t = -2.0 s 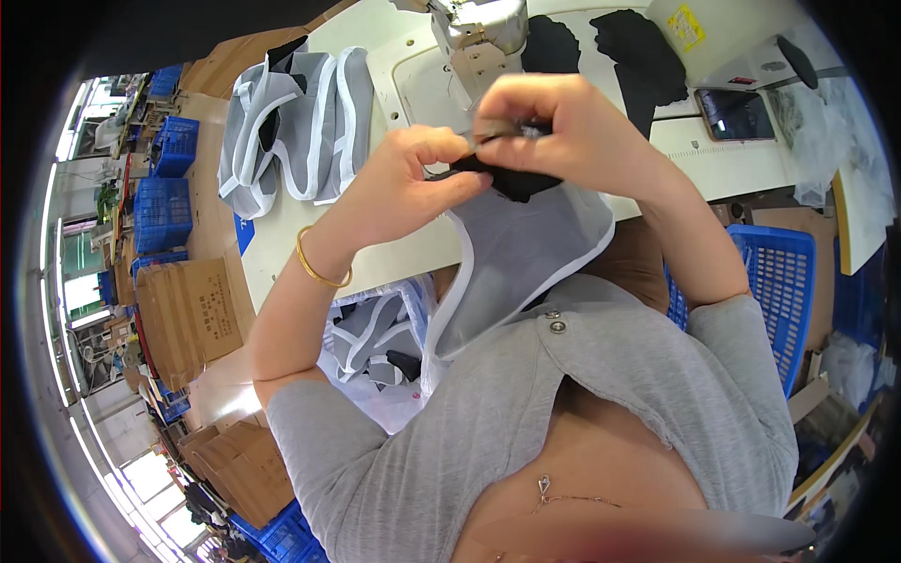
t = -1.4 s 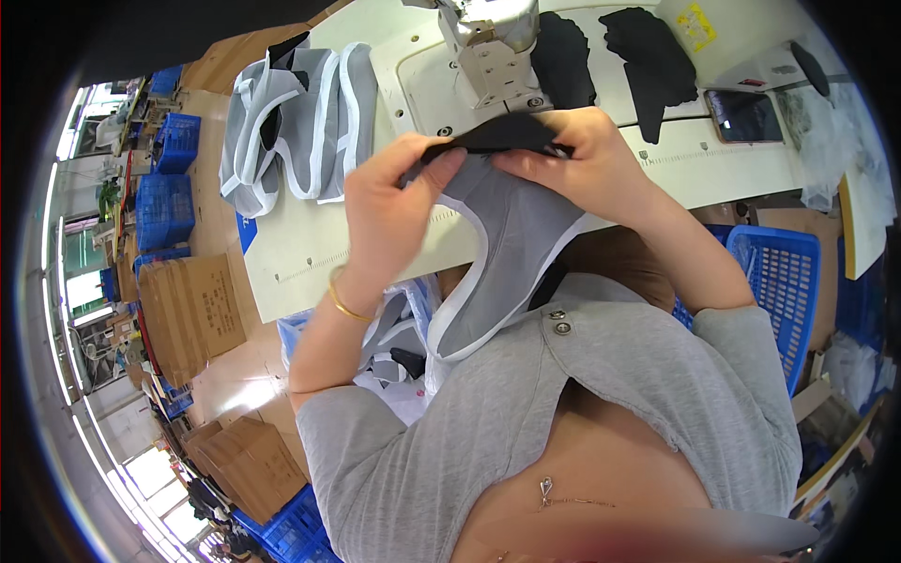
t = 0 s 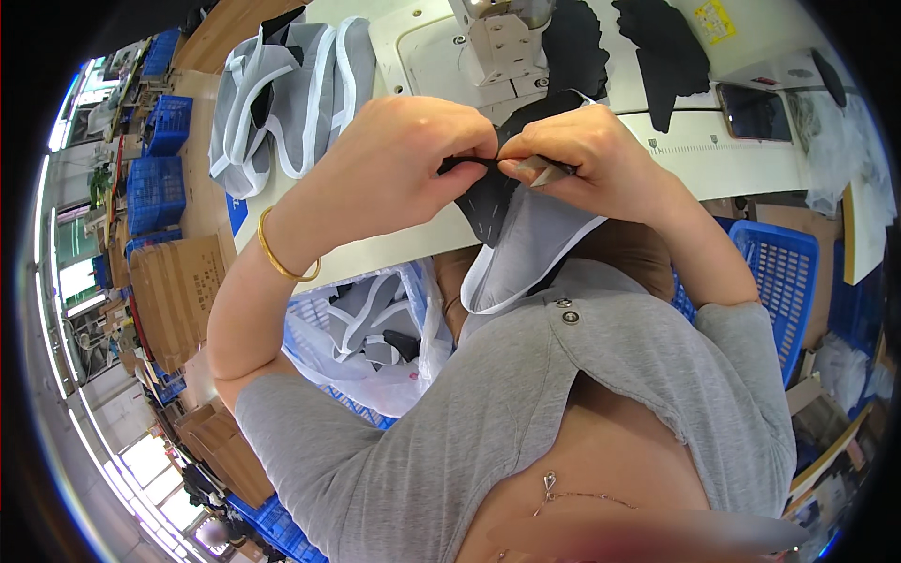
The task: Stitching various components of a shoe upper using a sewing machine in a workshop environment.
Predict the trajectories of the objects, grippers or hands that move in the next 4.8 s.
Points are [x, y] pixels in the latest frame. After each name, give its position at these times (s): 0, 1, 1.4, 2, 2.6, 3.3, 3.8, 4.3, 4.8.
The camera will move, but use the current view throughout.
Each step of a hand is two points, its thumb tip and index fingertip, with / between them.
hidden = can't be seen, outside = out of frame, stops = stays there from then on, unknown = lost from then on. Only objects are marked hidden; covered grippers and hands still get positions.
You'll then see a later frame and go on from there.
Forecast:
grey mesh shoe upper with black lining: [524, 225] [536, 215] [511, 185] [475, 113] [498, 100] [529, 122] [474, 87] [419, 92] [410, 93]
black thread snips: [555, 166] [573, 152] [583, 103] [580, 11] [577, 31] [582, 41] [568, 38] [530, 59] [506, 72]
left hand: [473, 170]/[472, 156] [471, 141]/[465, 135] [447, 73]/[446, 59] outside [436, 71]/[433, 15] [503, 103]/[504, 47] [409, 23]/outside outside/[428, 2] [423, 14]/outside
right hand: [524, 183]/[508, 158] [532, 157]/[535, 142] [524, 118]/[527, 112] [520, 16]/[536, 43] [520, 33]/[522, 47] [525, 37]/[510, 50] [506, 38]/[503, 40] [466, 71]/[464, 32] [460, 63]/[442, 41]

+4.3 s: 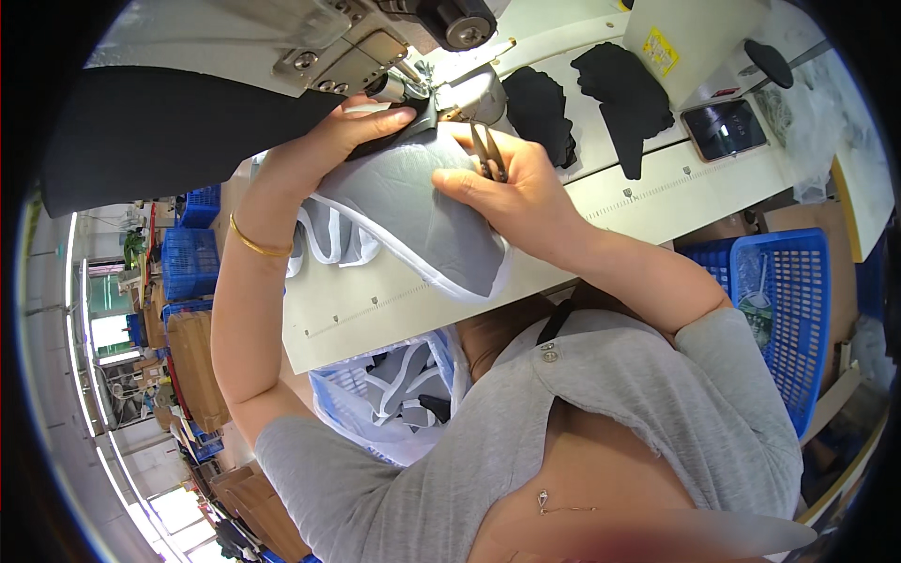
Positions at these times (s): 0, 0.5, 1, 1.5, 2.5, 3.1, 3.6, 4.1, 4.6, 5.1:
grey mesh shoe upper with black lining: [408, 197] [400, 200] [423, 235] [407, 228] [405, 198] [415, 190] [426, 192] [466, 205] [471, 202] [472, 197]
black thread snips: [487, 155] [464, 175] [462, 173] [451, 220] [519, 187] [536, 181] [505, 126] [515, 139] [524, 147] [507, 136]
left hand: [406, 111]/[404, 113] [400, 129]/[381, 111] [438, 145]/[407, 128] [388, 132]/[392, 109] [332, 128]/[397, 107] [369, 132]/[399, 113] [255, 156]/[257, 150] [447, 161]/[444, 117] [439, 161]/[440, 131] [429, 142]/[432, 118]
right hand: [437, 178]/[433, 140] [424, 181]/[414, 157] [446, 200]/[422, 189] [424, 222]/[423, 222] [482, 213]/[477, 213] [514, 205]/[511, 202] [459, 149]/[455, 147] [473, 156]/[468, 150] [482, 162]/[471, 153] [466, 149]/[468, 153]

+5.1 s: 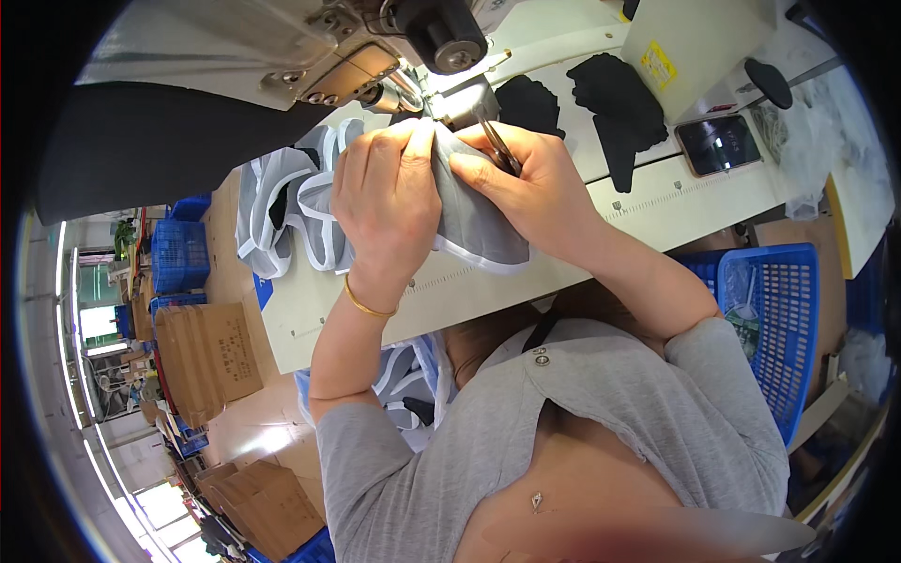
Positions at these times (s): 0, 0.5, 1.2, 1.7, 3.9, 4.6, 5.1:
grey mesh shoe upper with black lining: [462, 208] [457, 207] [463, 202] [464, 195] [453, 339] [484, 283] [464, 299]
black thread snips: [500, 148] [513, 152] [525, 153] [513, 132] [520, 268] [548, 220] [546, 262]
left hand: [422, 151]/[426, 127] [425, 146]/[430, 123] [427, 158]/[428, 131] [423, 150]/[425, 123] [483, 283]/[460, 228] [477, 255]/[469, 248] [480, 261]/[476, 256]
right hand: [458, 160]/[460, 164] [470, 166]/[474, 168] [479, 169]/[481, 167] [469, 149]/[473, 152] [516, 283]/[494, 273] [513, 240]/[507, 237] [522, 264]/[499, 262]

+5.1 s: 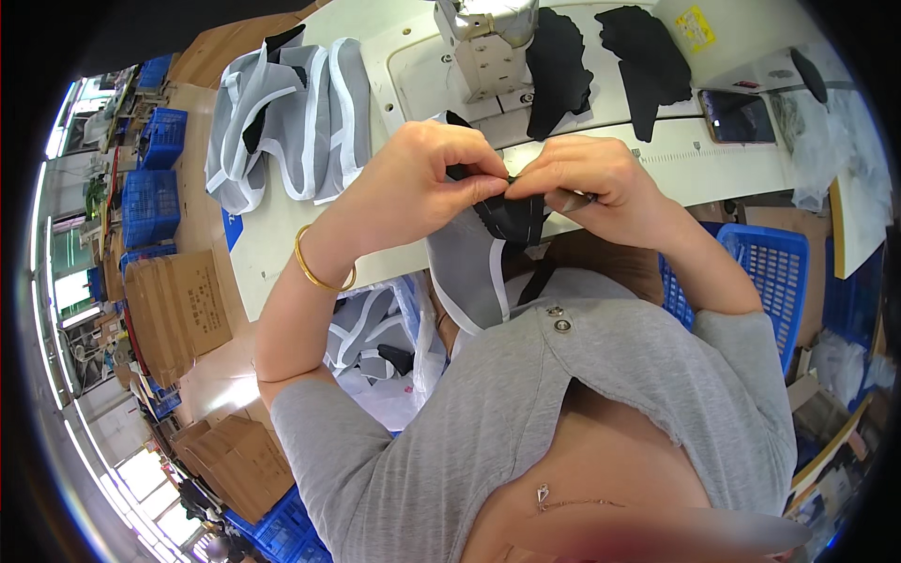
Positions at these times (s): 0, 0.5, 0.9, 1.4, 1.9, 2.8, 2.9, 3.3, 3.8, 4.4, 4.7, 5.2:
grey mesh shoe upper with black lining: [476, 232] [490, 236] [485, 217] [411, 169] [378, 75] [366, 50] [392, 39] [340, 50] [337, 34] [306, 37] [324, 28] [361, 8]
black thread snips: [574, 198] [548, 166] [565, 166] [557, 112] [560, 42] [538, 49] [547, 58] [548, 49] [529, 54] [522, 63] [530, 73] [512, 71]
left hand: [499, 189]/[494, 183] [499, 192]/[489, 182] [477, 182]/[470, 175] [426, 99]/[431, 91] outside [265, 34]/[251, 4] [309, 64]/[292, 23] [466, 90]/[467, 49] [444, 56]/[449, 25] [443, 29]/[463, 15] [448, 49]/[461, 16] [430, 60]/[452, 17]
right hand: [545, 198]/[522, 191] [531, 177]/[537, 167] [547, 177]/[551, 162] [498, 130]/[501, 131] [489, 47]/[489, 60] [478, 50]/[472, 58] [486, 59]/[482, 65] [483, 55]/[472, 54] [477, 59]/[458, 48] [476, 65]/[449, 44] [483, 78]/[454, 50] [467, 77]/[438, 47]

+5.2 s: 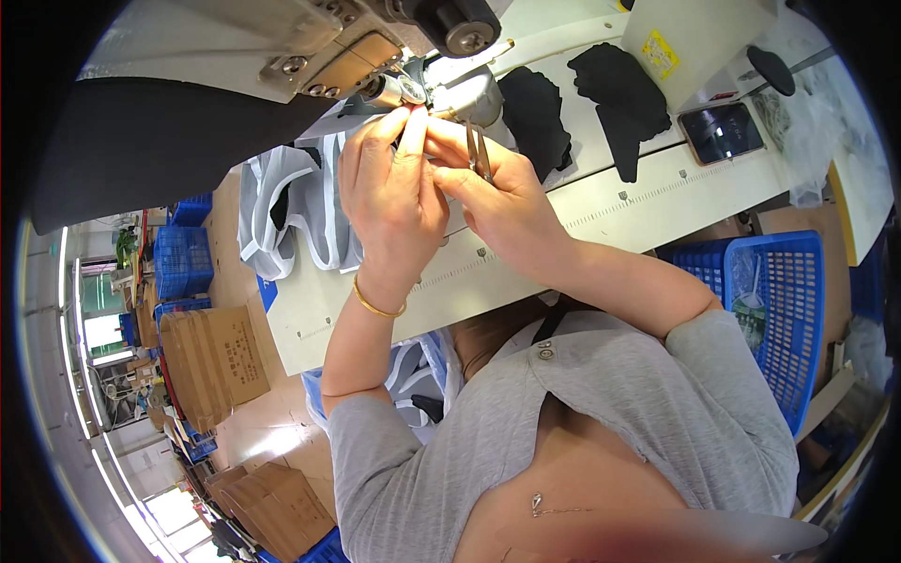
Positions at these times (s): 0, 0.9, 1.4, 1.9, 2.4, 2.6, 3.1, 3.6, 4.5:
grey mesh shoe upper with black lining: [345, 115] [315, 144] [291, 198] [456, 320] [494, 303] [499, 298] [498, 280] [475, 270] [469, 269]
black thread snips: [479, 153] [512, 164] [552, 204] [511, 216] [500, 218] [508, 229] [524, 212] [485, 208] [489, 227]
left hand: [412, 150]/[422, 110] [412, 148]/[385, 110] [279, 178]/[274, 168] [415, 221]/[434, 228] [463, 214]/[481, 230] [464, 209]/[480, 227] [467, 194]/[469, 203] [444, 228]/[433, 212] [439, 228]/[431, 211]
right hand: [440, 167]/[414, 141] [473, 160]/[446, 142] [481, 212]/[484, 195] [472, 234]/[478, 215] [504, 236]/[509, 205] [519, 249]/[522, 214] [491, 226]/[497, 226] [485, 227]/[487, 187] [498, 246]/[501, 221]

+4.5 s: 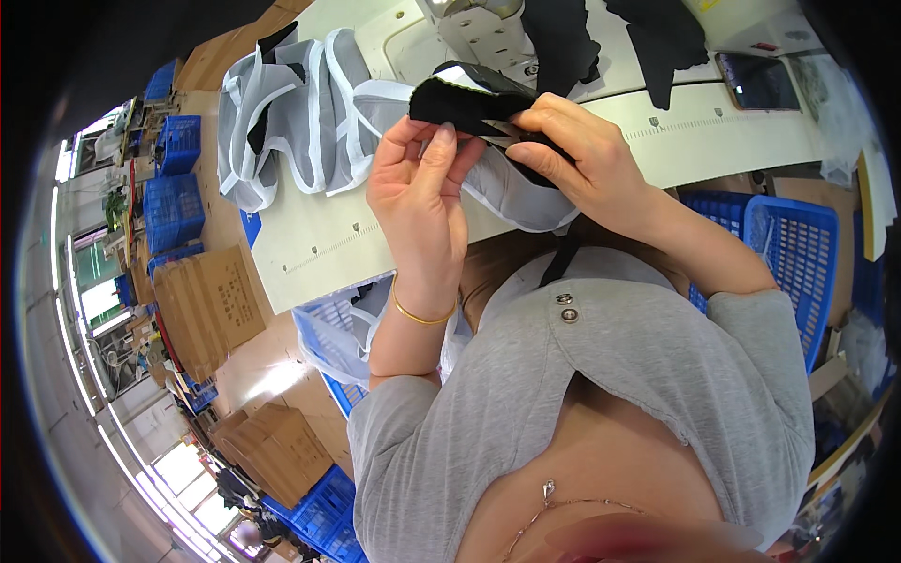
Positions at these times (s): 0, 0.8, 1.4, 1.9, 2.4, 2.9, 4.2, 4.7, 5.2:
grey mesh shoe upper with black lining: [493, 162] [397, 231] [350, 355] [350, 355] hidden hidden hidden hidden hidden
grey mesh shoe upper with black lining: [253, 127] [253, 127] [242, 138] [325, 212] [508, 191] [509, 210] [528, 204] [536, 207] [537, 207]
black thread snips: [504, 134] [591, 138] [526, 201] [555, 158] [569, 159] [549, 141] [569, 149] [633, 125] [675, 28]
left hand: [442, 132]/[432, 112] [337, 233]/[346, 201] [264, 153]/[248, 144] [283, 237]/[294, 224] [494, 151]/[491, 129] [479, 154]/[483, 121] [446, 136]/[453, 115] [486, 133]/[483, 146] [481, 128]/[488, 130]
right hand: [515, 155]/[519, 128] [574, 149]/[567, 124] [501, 211]/[487, 188] [495, 167]/[475, 111] [524, 169]/[515, 123] [511, 154]/[494, 129] [539, 150]/[546, 147] [608, 119]/[610, 107] [669, 36]/[676, 27]

